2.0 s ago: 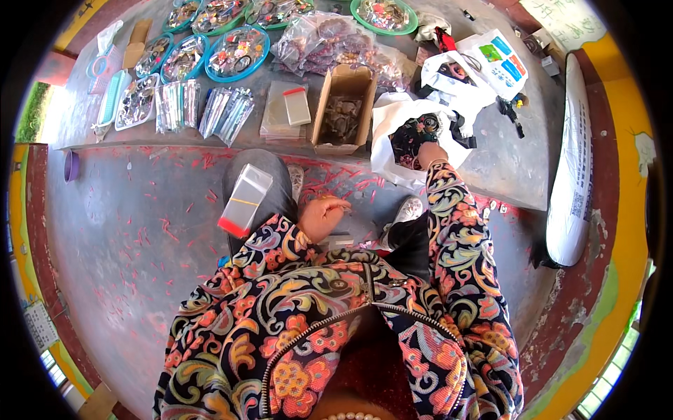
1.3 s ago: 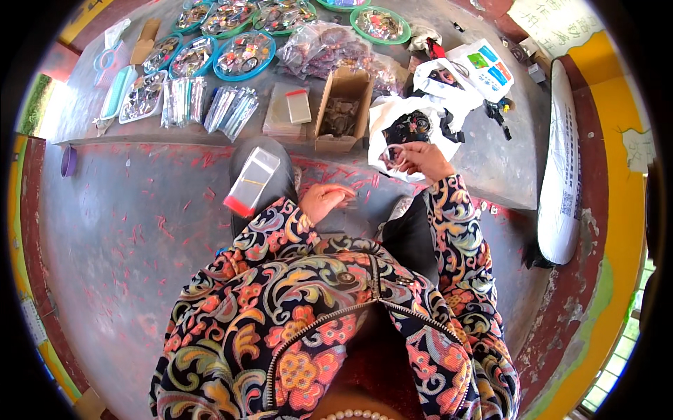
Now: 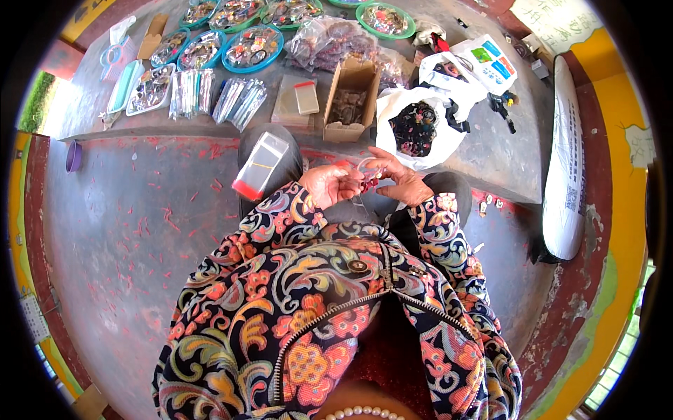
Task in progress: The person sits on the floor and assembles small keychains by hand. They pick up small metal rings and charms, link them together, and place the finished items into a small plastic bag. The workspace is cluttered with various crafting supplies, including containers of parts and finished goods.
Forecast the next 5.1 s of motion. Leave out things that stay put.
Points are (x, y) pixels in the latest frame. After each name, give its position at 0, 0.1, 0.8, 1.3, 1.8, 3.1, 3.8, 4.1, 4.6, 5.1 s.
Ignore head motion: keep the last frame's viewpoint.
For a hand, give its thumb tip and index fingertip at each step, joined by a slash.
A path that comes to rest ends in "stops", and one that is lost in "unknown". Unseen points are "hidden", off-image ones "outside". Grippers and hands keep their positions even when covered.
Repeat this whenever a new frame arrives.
hair tie with red charms: (369, 176) (369, 178) (360, 173) (355, 180) (356, 181) (355, 185) (354, 182) (353, 180) (354, 183) (357, 194)
small clear plastic bag: (353, 177) (353, 179) (350, 176) (348, 181) (350, 186) (351, 187) (353, 184) (351, 182) (352, 184) (356, 192)
left hand: (345, 169)/(357, 176) (344, 170)/(358, 176) (348, 175)/(354, 181) (350, 179)/(357, 183) (350, 185)/(357, 188) (357, 196)/(362, 189) stops
right hand: (381, 193)/(369, 169) (377, 191)/(368, 174) (366, 176)/(368, 172) (364, 176)/(363, 173) (367, 180)/(364, 174) (366, 185)/(367, 179) (362, 187)/(360, 182) (364, 182)/(359, 177) (369, 184)/(360, 179) (371, 188)/(358, 186)

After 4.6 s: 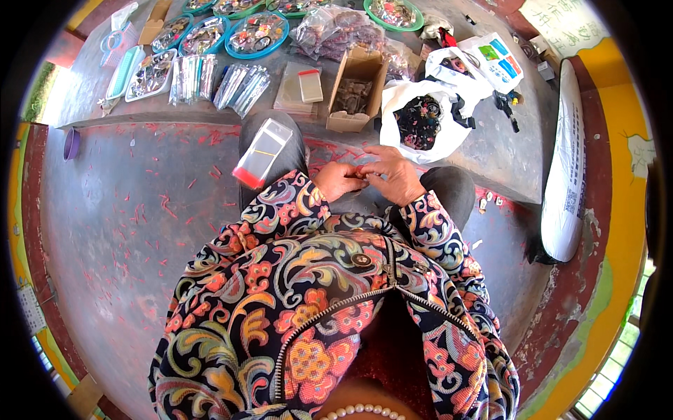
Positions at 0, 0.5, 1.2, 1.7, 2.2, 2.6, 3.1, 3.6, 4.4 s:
left hand: (361, 185)/(363, 181) (364, 186)/(366, 184) (362, 165)/(370, 168) (364, 185)/(366, 182) (359, 173)/(362, 172) (361, 178)/(360, 173) (365, 187)/(369, 180) (364, 178)/(370, 175) (363, 169)/(372, 171)
right hand: (373, 176)/(365, 171) (375, 180)/(362, 177) (372, 175)/(364, 170) (374, 177)/(368, 170) (388, 160)/(382, 149) (381, 159)/(381, 155) (376, 167)/(377, 161) (379, 159)/(380, 157) (373, 167)/(376, 164)

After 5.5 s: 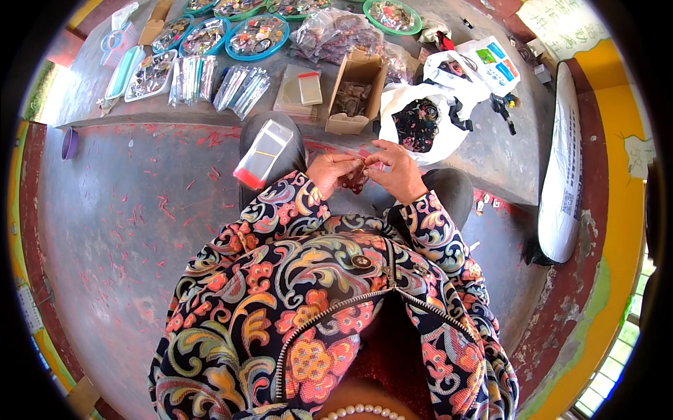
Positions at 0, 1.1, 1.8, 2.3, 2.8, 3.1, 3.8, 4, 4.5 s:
left hand: (355, 161)/(362, 167) (353, 159)/(360, 161) (347, 152)/(354, 153) (348, 156)/(353, 157) (348, 157)/(354, 157) (349, 155)/(354, 156) (350, 159)/(357, 160) stops
right hand: (371, 171)/(371, 160) (366, 170)/(369, 163) (364, 161)/(361, 163) (366, 164)/(366, 166) (368, 163)/(364, 166) (370, 162)/(365, 165) (376, 160)/(373, 163) (378, 159)/(375, 163) (387, 156)/(384, 155)

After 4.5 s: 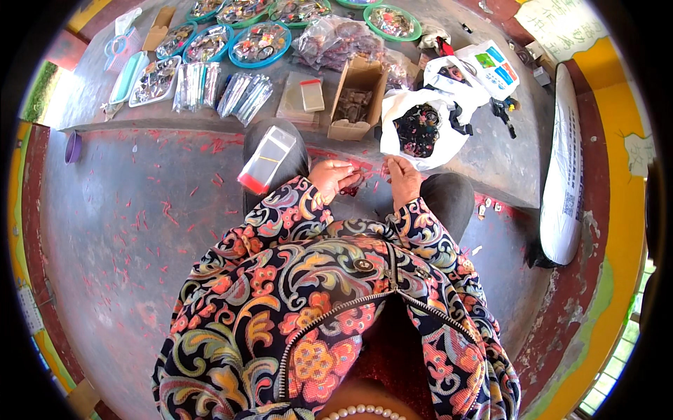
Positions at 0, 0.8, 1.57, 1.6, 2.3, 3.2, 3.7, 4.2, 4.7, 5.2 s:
thin red peel-off strip: hidden hidden hidden hidden hidden (359, 172) (387, 169) hidden hidden hidden
left hand: (349, 167)/(355, 168) (357, 179)/(362, 175) (357, 182)/(363, 176) (357, 182)/(363, 176) (358, 182)/(363, 176) (358, 177)/(363, 174) (351, 164)/(360, 167) (353, 168)/(362, 171) unknown
right hand: (388, 162)/(385, 160) (366, 175)/(363, 170) (365, 178)/(367, 174) (365, 178)/(367, 174) (366, 179)/(367, 176) (368, 174)/(369, 172) (406, 161)/(404, 163) (501, 234)/(503, 232) (501, 212)/(497, 208) (520, 196)/(511, 198)

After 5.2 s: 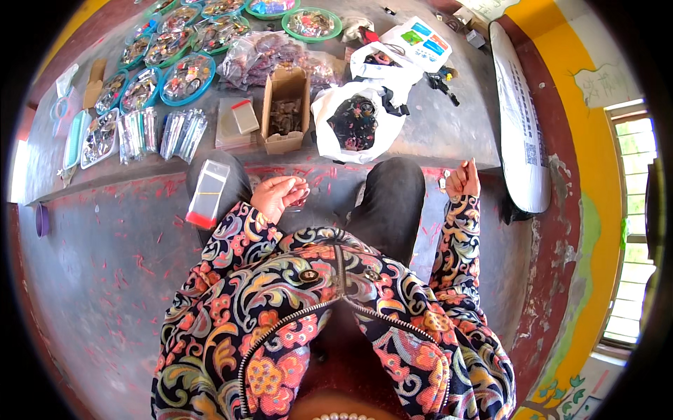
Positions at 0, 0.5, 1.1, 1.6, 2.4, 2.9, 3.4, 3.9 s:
right hand: (473, 161)/(463, 165) (316, 182)/(314, 178) (308, 180)/(308, 182) (309, 182)/(309, 184) (312, 185)/(308, 179) (315, 187)/(308, 185) (315, 188)/(306, 186) (318, 173)/(312, 170)

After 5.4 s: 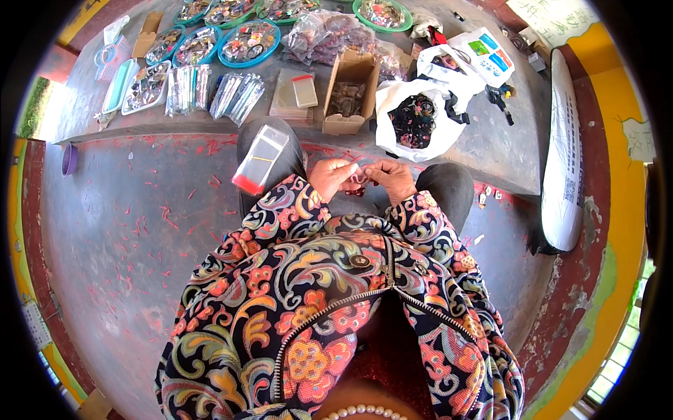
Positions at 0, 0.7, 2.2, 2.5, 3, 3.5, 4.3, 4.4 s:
hair tie with red charms: (355, 187) (355, 191) (346, 173) (345, 171) (351, 163) (353, 165) (352, 174) (353, 168)
small clear plastic bag: (355, 182) (356, 186) (346, 170) (346, 168) (350, 159) (352, 159) (352, 170) (353, 165)
left hand: (352, 166)/(358, 172) (357, 170)/(357, 176) (342, 154)/(347, 160) (338, 151)/(348, 158) (334, 147)/(345, 153) (336, 147)/(343, 152) (346, 159)/(353, 162) (343, 156)/(351, 159)
right hand: (368, 170)/(367, 172) (368, 169)/(367, 174) (531, 398)/(515, 408) (540, 404)/(521, 419) (383, 160)/(387, 154) (362, 180)/(363, 184) (366, 163)/(364, 164) (362, 170)/(360, 169)

